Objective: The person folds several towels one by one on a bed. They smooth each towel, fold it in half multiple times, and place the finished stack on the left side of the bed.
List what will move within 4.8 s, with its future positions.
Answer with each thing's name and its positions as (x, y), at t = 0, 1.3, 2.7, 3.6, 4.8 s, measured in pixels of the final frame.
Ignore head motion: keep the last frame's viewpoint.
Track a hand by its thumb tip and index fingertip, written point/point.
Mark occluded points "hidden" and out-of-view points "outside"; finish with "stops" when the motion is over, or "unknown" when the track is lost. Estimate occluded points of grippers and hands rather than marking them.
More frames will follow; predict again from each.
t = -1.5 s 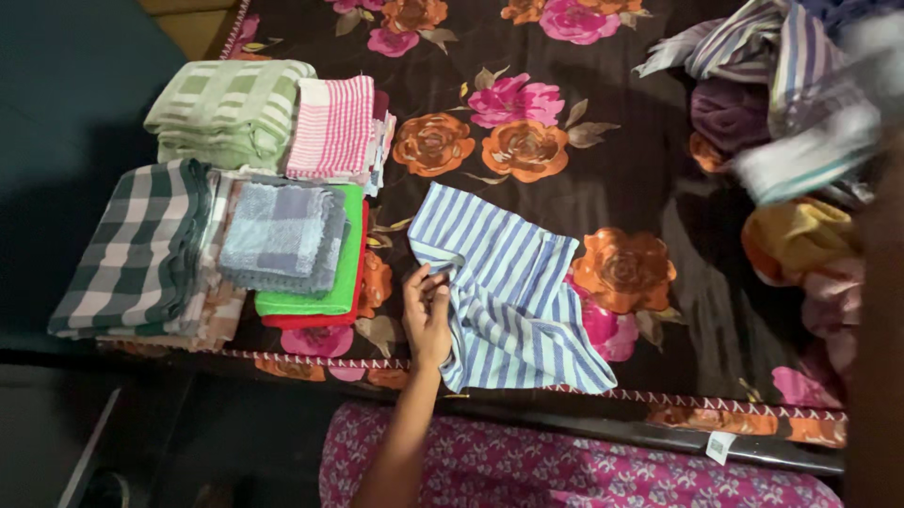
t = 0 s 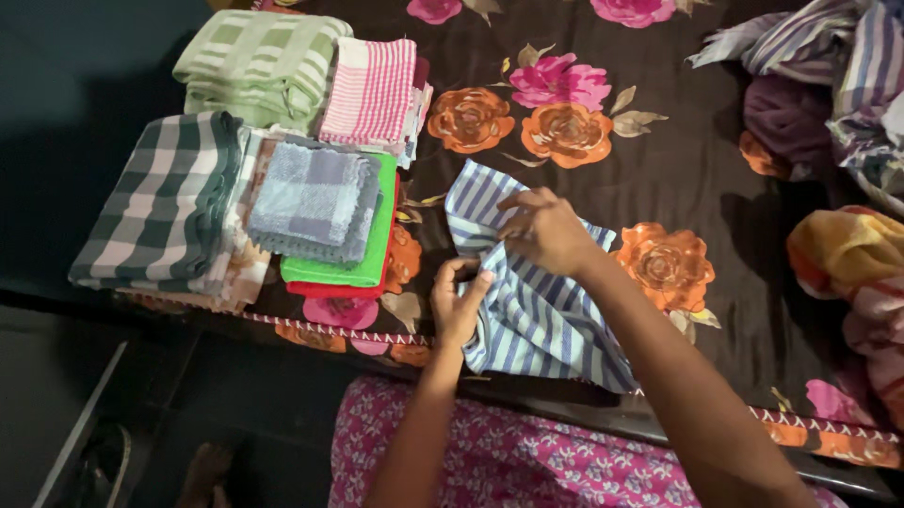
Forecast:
blue and white striped towel: (534, 289) (651, 81) (590, 267) (597, 260) (586, 263)
left hand: (489, 275)/(478, 262) (370, 43)/(402, 34) (590, 354)/(590, 302) (598, 363)/(598, 360) (671, 377)/(663, 358)
right hand: (512, 250)/(502, 237) (887, 81)/(887, 70) (554, 321)/(567, 274) (570, 171)/(576, 162) (634, 166)/(637, 152)

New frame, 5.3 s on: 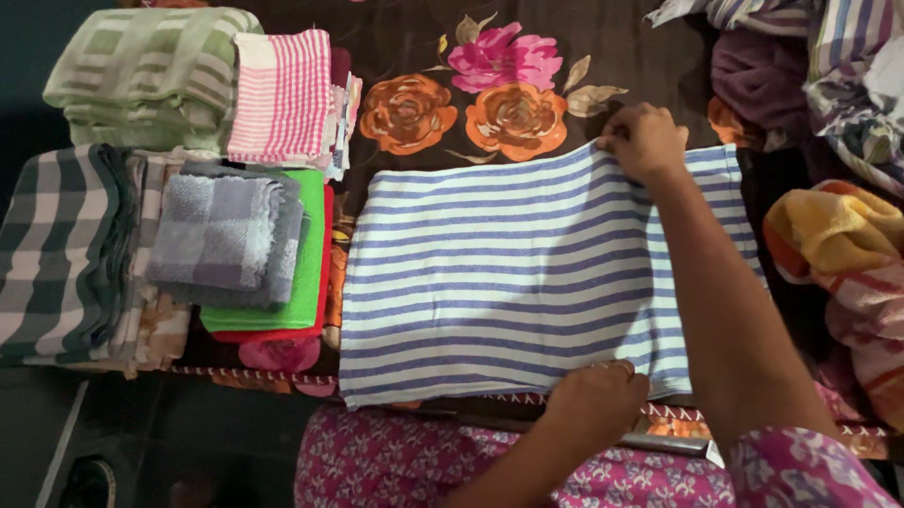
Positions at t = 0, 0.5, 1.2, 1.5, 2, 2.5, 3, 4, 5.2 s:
left hand: (642, 412)/(633, 391) (687, 405)/(682, 401) (679, 414)/(682, 409) (676, 418)/(690, 403) (522, 399)/(522, 378) (516, 413)/(523, 407) (468, 393)/(475, 378) (423, 407)/(431, 397) (345, 347)/(333, 347)
right hand: (601, 146)/(611, 137) (641, 153)/(641, 144) (642, 153)/(648, 143) (682, 160)/(681, 137) (505, 176)/(510, 163) (512, 151)/(515, 124) (475, 173)/(475, 159) (427, 148)/(432, 134) (756, 324)/(804, 319)

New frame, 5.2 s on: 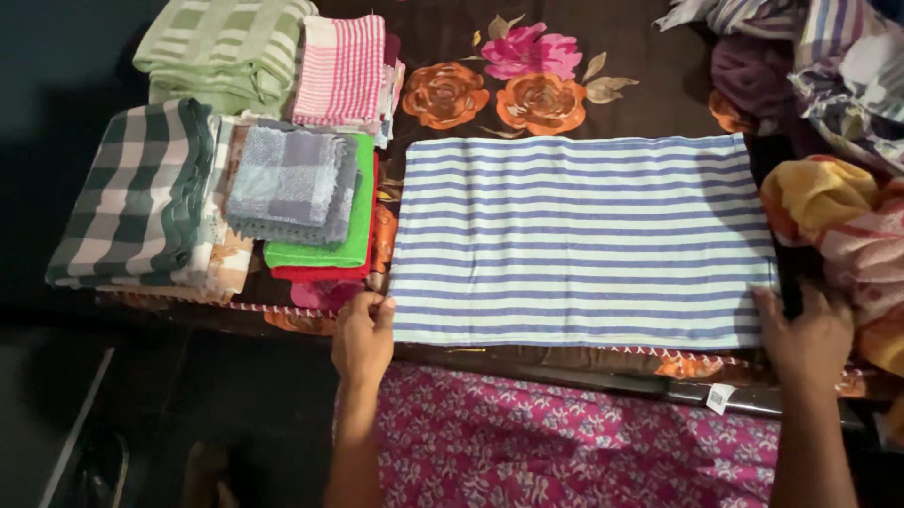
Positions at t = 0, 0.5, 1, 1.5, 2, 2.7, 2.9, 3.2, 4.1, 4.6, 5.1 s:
blue and white striped towel: (579, 240) (582, 239) (609, 233) (572, 211) (575, 211) (573, 209) (573, 209) (572, 209) (569, 211) (602, 200) (682, 190)
left hand: (391, 301)/(379, 301) (396, 296)/(375, 283) (540, 248)/(531, 229) (581, 254)/(581, 228) (585, 261)/(585, 227) (577, 257)/(558, 214) (577, 259)/(560, 217) (576, 258)/(553, 216) (581, 265)/(570, 227) (532, 286)/(554, 267) (507, 268)/(497, 249)
right hand: (758, 294)/(801, 290) (769, 314)/(791, 317) (680, 258)/(703, 236) (591, 258)/(609, 230) (605, 262)/(608, 235) (593, 261)/(595, 235) (587, 265)/(593, 237) (591, 263)/(600, 239) (596, 246)/(593, 231) (700, 134)/(712, 112) (875, 88)/(896, 73)

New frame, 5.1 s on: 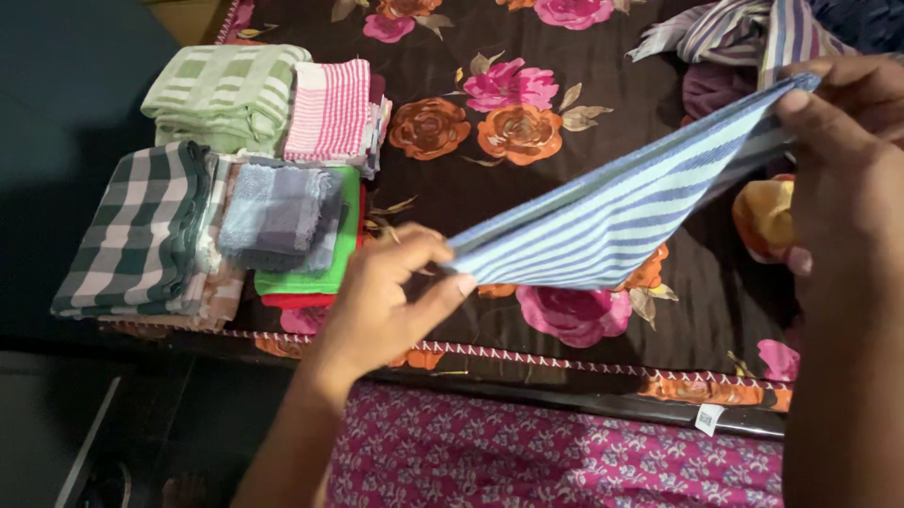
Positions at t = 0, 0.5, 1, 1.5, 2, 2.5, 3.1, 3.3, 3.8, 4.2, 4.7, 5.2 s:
blue and white striped towel: (621, 205) (612, 242) (597, 36) (559, 250) (563, 261) (562, 268) (563, 267) (564, 267) (565, 266) (561, 264) stops
left hand: (462, 280)/(454, 262) (429, 197)/(430, 211) (436, 55)/(415, 47) (461, 339)/(474, 339) (559, 322)/(554, 277) (582, 334)/(579, 275) (583, 333)/(581, 274) (588, 333)/(587, 273) (603, 339)/(603, 280) (603, 347)/(588, 294) (594, 297)/(576, 269) (525, 224)/(507, 185)
right hand: (795, 107)/(812, 94) (831, 109)/(833, 101) (840, 29)/(820, 31) (678, 355)/(670, 343) (655, 277)/(657, 266) (617, 202)/(623, 181) (620, 207)/(619, 168) (627, 209)/(626, 169) (639, 209)/(637, 168) (534, 288)/(526, 243) (554, 238)/(560, 194) (544, 229)/(562, 188)

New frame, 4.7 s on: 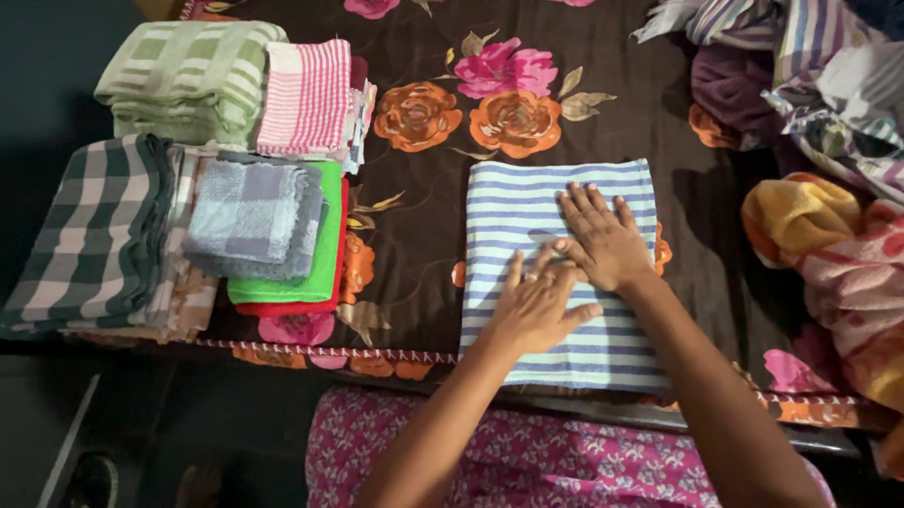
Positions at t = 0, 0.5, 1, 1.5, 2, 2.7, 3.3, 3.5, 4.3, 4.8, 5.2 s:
blue and white striped towel: (562, 271) (560, 276) (565, 275) (563, 274) (556, 273) (564, 270) (566, 261) (566, 261) (570, 264) (582, 264) (572, 243)
left hand: (601, 310)/(580, 276) (526, 228)/(506, 186) (522, 229)/(502, 185) (512, 230)/(499, 183) (521, 227)/(495, 185) (565, 276)/(534, 223) (465, 281)/(440, 239) (445, 318)/(435, 272) (462, 356)/(485, 348) (484, 269)/(487, 268) (480, 209)/(480, 212)
right hand: (557, 243)/(563, 194) (546, 234)/(565, 188) (529, 213)/(558, 170) (486, 256)/(516, 206) (557, 260)/(596, 212) (566, 256)/(604, 209) (593, 259)/(628, 208) (671, 302)/(680, 255) (696, 388)/(679, 367) (714, 276)/(711, 274) (662, 197)/(661, 199)

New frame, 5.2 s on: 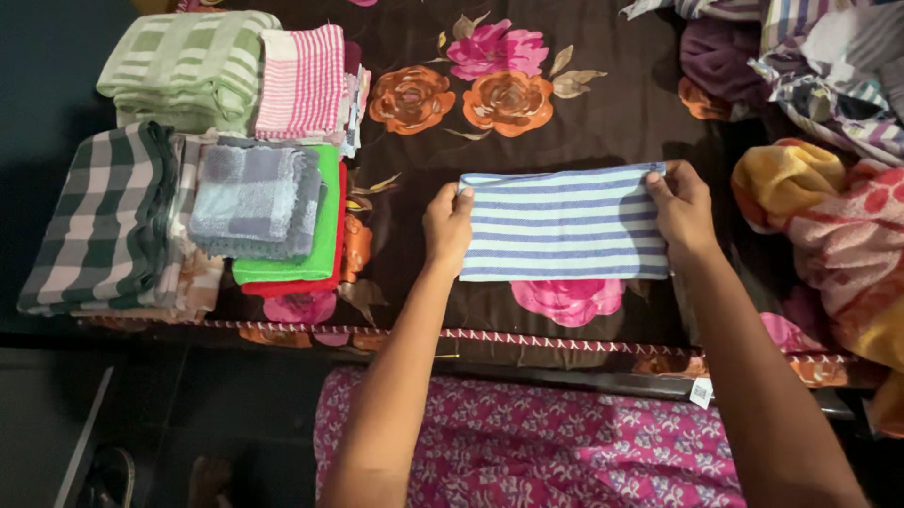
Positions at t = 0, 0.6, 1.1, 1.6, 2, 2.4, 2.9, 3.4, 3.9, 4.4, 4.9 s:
blue and white striped towel: (562, 223) (560, 223) (565, 229) (554, 230) (555, 226) (552, 227) (557, 231) (544, 228) (555, 228) (586, 217) (611, 216)
left hand: (470, 191)/(471, 194) (468, 191)/(463, 190) (498, 216)/(480, 182) (550, 247)/(547, 202) (547, 227)/(529, 183) (509, 227)/(480, 188) (496, 239)/(477, 193) (490, 230)/(459, 188) (476, 234)/(440, 202) (576, 204)/(550, 140) (620, 239)/(622, 174)
right hand: (648, 174)/(648, 176) (636, 176)/(645, 176) (635, 194)/(660, 165) (533, 244)/(553, 200) (550, 221)/(578, 173) (565, 216)/(621, 175) (476, 242)/(501, 194) (560, 222)/(606, 178) (495, 241)/(534, 189) (643, 183)/(629, 163) (645, 217)/(656, 173)

